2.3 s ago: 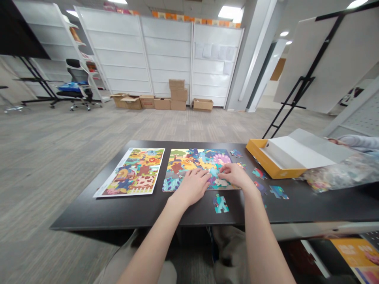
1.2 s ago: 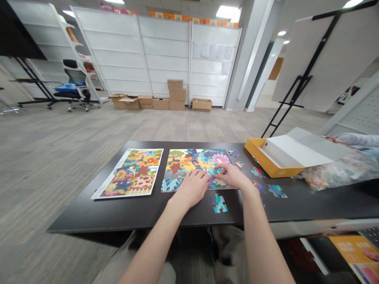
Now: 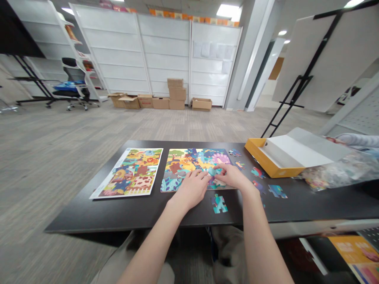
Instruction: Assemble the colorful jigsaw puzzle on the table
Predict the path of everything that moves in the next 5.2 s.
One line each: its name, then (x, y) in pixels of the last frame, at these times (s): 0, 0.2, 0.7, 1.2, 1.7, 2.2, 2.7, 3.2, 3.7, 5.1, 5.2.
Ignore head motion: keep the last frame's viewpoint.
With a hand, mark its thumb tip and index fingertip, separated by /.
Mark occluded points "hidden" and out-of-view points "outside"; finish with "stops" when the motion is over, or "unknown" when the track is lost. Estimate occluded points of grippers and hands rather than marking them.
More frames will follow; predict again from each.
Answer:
teal puzzle piece with white marks: (219, 204) (219, 204) (219, 204) (219, 204) (219, 204) (205, 162) (208, 161) (209, 161) (209, 165) stops
left hand: (208, 183)/(212, 179) (208, 183)/(211, 178) (207, 184)/(211, 179) (208, 183)/(211, 180) (217, 212)/(216, 199) (202, 167)/(202, 161) (206, 166)/(207, 161) (207, 165)/(207, 162) (208, 166)/(208, 167) (210, 166)/(212, 165) (210, 166)/(212, 164)
right hand: (217, 176)/(214, 170) (216, 175)/(214, 171) (262, 163)/(260, 162) (280, 176)/(278, 178) (259, 175)/(260, 174) (226, 172)/(225, 171) stops

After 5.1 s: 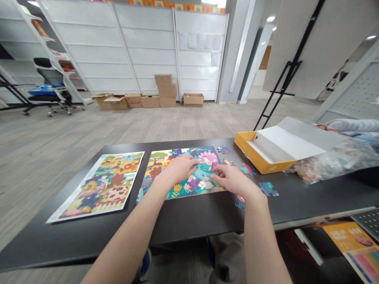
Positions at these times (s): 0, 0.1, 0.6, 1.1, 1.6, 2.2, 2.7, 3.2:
left hand: (196, 168)/(199, 166) (195, 168)/(199, 165) (198, 168)/(200, 166) (198, 167)/(199, 165) (199, 165)/(198, 165) (188, 167)/(190, 169) stops
right hand: (212, 176)/(211, 174) (212, 176)/(211, 174) (211, 176)/(211, 174) (211, 176)/(210, 175) (212, 176)/(211, 175) (241, 167)/(239, 166) (250, 171)/(247, 170) (264, 180)/(265, 180)

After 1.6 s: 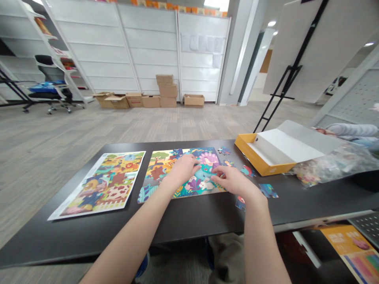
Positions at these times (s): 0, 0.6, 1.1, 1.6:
left hand: (200, 166)/(199, 166) (189, 168)/(191, 170) stops
right hand: (213, 177)/(211, 176) (241, 169)/(239, 168) (250, 173)/(247, 171) (264, 182)/(265, 182)

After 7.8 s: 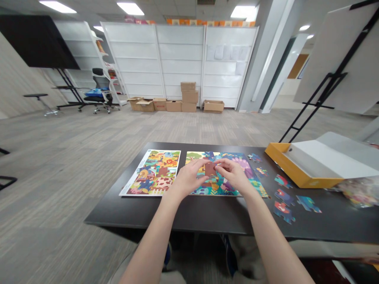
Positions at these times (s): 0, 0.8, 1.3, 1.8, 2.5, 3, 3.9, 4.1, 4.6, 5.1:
brown puzzle piece with light blue edge: (210, 169) (200, 166) (208, 166) (211, 164) (209, 163) (209, 164) (197, 169) (200, 171) (209, 171) (209, 176)
left hand: (207, 177)/(211, 163) (196, 172)/(199, 159) (205, 175)/(207, 161) (203, 169)/(204, 164) (200, 167)/(202, 165) (202, 166)/(205, 164) (191, 171)/(195, 165) (194, 172)/(198, 166) (201, 174)/(206, 167) (202, 176)/(207, 172)
right hand: (215, 167)/(214, 165) (219, 167)/(218, 166) (216, 167)/(215, 170) (218, 164)/(219, 170) (217, 167)/(216, 164) (217, 167)/(217, 168) (219, 166)/(218, 167) (220, 169)/(218, 171) (224, 172)/(223, 174) (226, 175)/(223, 176)

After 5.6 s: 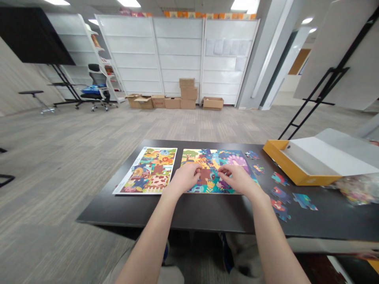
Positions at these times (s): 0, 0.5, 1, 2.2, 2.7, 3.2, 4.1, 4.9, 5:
brown puzzle piece with light blue edge: (205, 174) (200, 166) (191, 169) (174, 159) (154, 159) (164, 181) (167, 183) hidden hidden
brown puzzle piece with grey-green tab: (158, 168) (158, 168) (158, 168) (158, 168) (158, 168) (158, 168) (159, 169) (201, 171) (204, 172)
left hand: (198, 174)/(203, 170) (193, 168)/(198, 162) (184, 169)/(190, 165) (168, 160)/(171, 155) (147, 160)/(149, 157) (160, 182)/(161, 177) (156, 174)/(157, 165) (198, 176)/(200, 168) (200, 176)/(203, 169)

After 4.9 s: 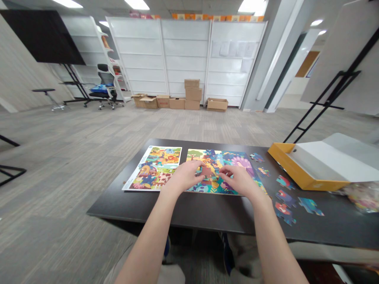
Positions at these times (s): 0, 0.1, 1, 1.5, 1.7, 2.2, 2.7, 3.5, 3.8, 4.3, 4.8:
brown puzzle piece with grey-green tab: (206, 171) (209, 172) (212, 175) (211, 175) (212, 174) (206, 170) (201, 170) (195, 164) hidden hidden hidden
dark blue puzzle piece: (210, 154) (210, 154) (210, 154) (210, 154) (210, 154) (210, 154) (210, 154) (210, 154) (210, 154) (189, 152) (187, 156)
left hand: (203, 176)/(205, 168) (205, 176)/(207, 169) (205, 178)/(211, 174) (204, 174)/(209, 169) (208, 180)/(211, 172) (203, 175)/(204, 167) (197, 174)/(199, 169) (195, 165)/(197, 160) (209, 162)/(209, 156) (188, 156)/(186, 152) (211, 162)/(214, 159)
right hand: (221, 175)/(219, 177) (221, 174)/(219, 176) (224, 174)/(222, 176) (223, 174)/(221, 176) (223, 174)/(221, 176) (223, 174)/(221, 177) (221, 174)/(219, 176) (231, 171)/(229, 172) (234, 168)/(232, 171) (241, 171)/(238, 173) (244, 171)/(241, 173)

